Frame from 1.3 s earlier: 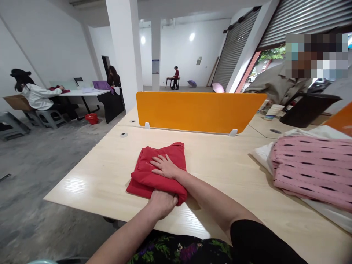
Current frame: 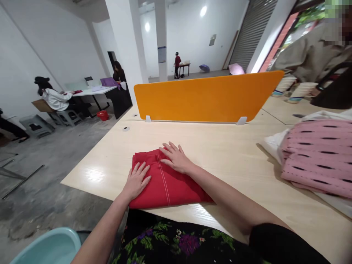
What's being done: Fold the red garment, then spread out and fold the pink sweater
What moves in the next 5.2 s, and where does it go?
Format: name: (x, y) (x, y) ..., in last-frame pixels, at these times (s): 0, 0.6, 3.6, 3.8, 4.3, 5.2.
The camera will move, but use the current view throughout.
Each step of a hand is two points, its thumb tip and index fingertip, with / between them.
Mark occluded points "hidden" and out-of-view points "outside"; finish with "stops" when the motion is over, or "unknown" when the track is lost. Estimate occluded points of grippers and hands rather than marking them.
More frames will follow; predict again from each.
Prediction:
pink sweater with black dashes: (322, 155) hidden (204, 150) (183, 165) (179, 169) (197, 154)
left hand: (149, 177)/(149, 166) (143, 182)/(140, 173) (148, 176)/(148, 174) (149, 176)/(149, 176) (149, 177)/(149, 176) (177, 175)/(173, 167)
right hand: (160, 162)/(158, 151) (186, 180)/(185, 178) (227, 138)/(225, 133) (213, 145)/(214, 146) (197, 199)/(184, 185) (220, 162)/(220, 158)

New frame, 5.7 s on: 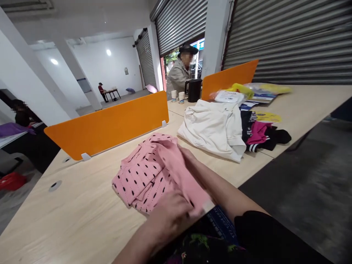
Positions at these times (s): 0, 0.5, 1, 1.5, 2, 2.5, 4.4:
pink sweater with black dashes: (157, 175) (163, 182) (140, 198) (144, 203) (146, 204) (146, 201) (143, 195)
left hand: (183, 213)/(193, 215) (145, 194)/(144, 181) (127, 202)/(127, 189) (138, 209)/(136, 201) (136, 209)/(134, 202) (129, 191)/(129, 188) (98, 186)/(98, 178)
right hand: (175, 146)/(173, 149) (180, 152)/(179, 145) (176, 198)/(175, 195) (143, 181)/(142, 178) (141, 174)/(141, 177) (142, 172)/(145, 172) (170, 148)/(167, 143)

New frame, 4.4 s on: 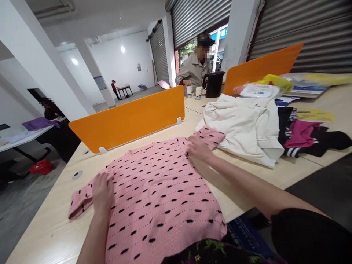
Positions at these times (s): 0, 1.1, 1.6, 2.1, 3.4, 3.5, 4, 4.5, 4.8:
left hand: (114, 178)/(114, 171) (151, 253)/(150, 225) outside/(144, 249) unknown
right hand: (187, 147)/(184, 141) (188, 221)/(173, 197) (209, 237)/(196, 220) (223, 227)/(213, 234) (200, 119)/(196, 119) (197, 114)/(194, 114) (149, 143)/(149, 141) (160, 159)/(160, 153) (160, 159)/(160, 153)

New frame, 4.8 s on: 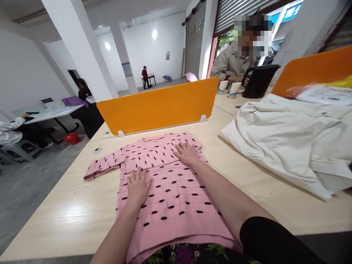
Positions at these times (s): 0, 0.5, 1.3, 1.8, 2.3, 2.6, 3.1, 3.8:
left hand: (151, 178)/(145, 169) (150, 178)/(144, 169) (146, 177)/(140, 168) (148, 177)/(140, 169) (147, 174)/(143, 168) (141, 166)/(139, 163) (143, 160)/(141, 159) (147, 163)/(142, 157)
right hand: (174, 152)/(175, 147) (174, 151)/(174, 144) (164, 158)/(163, 152) (166, 158)/(164, 152) (168, 159)/(166, 156) (170, 154)/(168, 149) (176, 148)/(176, 145) (172, 153)/(172, 148)

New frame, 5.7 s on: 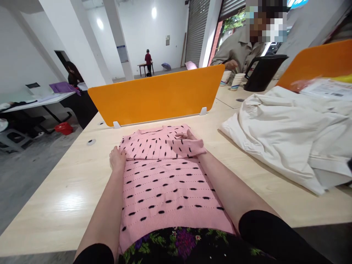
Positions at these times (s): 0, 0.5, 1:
right hand: (182, 133)/(175, 136) (179, 147)/(180, 142) (185, 149)/(182, 145)

